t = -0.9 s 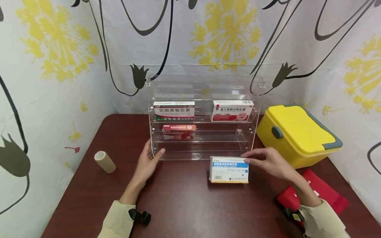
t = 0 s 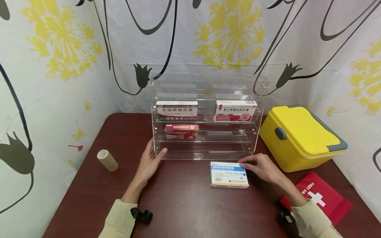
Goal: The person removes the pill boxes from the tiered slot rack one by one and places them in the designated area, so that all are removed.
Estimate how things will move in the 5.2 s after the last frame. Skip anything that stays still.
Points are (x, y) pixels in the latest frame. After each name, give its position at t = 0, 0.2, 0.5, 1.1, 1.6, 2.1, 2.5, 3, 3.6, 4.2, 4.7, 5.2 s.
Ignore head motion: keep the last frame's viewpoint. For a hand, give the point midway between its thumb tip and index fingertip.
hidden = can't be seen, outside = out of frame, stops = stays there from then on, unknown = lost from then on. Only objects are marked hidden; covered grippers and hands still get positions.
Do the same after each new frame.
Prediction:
small red pill box: (182, 132) (182, 132) (182, 132) (182, 132) (181, 131) (181, 129) (183, 116) (179, 147) (182, 161) (179, 177) stops
right hand: (243, 165) (243, 165) (246, 156) (197, 127) (197, 128) (198, 124) (204, 112) (199, 142) (202, 156) (199, 164) (196, 166) (195, 166)

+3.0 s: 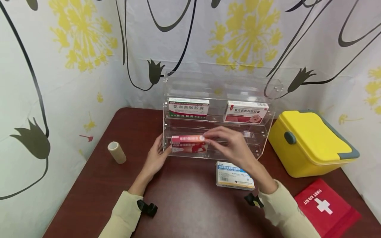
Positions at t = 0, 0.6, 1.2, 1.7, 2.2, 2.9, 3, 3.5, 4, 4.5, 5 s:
small red pill box: (189, 144) (191, 158) (187, 174) stops
white pill box with red band: (246, 112) (246, 112) (246, 112) (246, 112) (246, 112) (246, 112) (246, 112) (241, 112) (240, 111) (246, 99) (249, 130)
right hand: (209, 140) (211, 154) (207, 163) (204, 164) (202, 164) (259, 114) (263, 109) (260, 109) (263, 105) (274, 93) (277, 127)

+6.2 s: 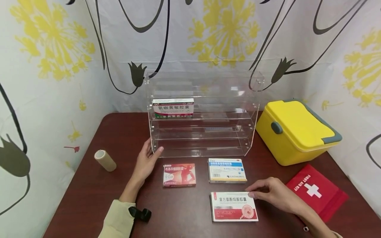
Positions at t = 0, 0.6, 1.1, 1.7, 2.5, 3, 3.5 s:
white pill box with green and magenta stripes: (173, 108) (173, 108) (173, 108) (172, 110) (175, 87) (174, 121) (183, 183)
right hand: (251, 194) (238, 148) (194, 104) (194, 103) (203, 82) (202, 113) (206, 171)

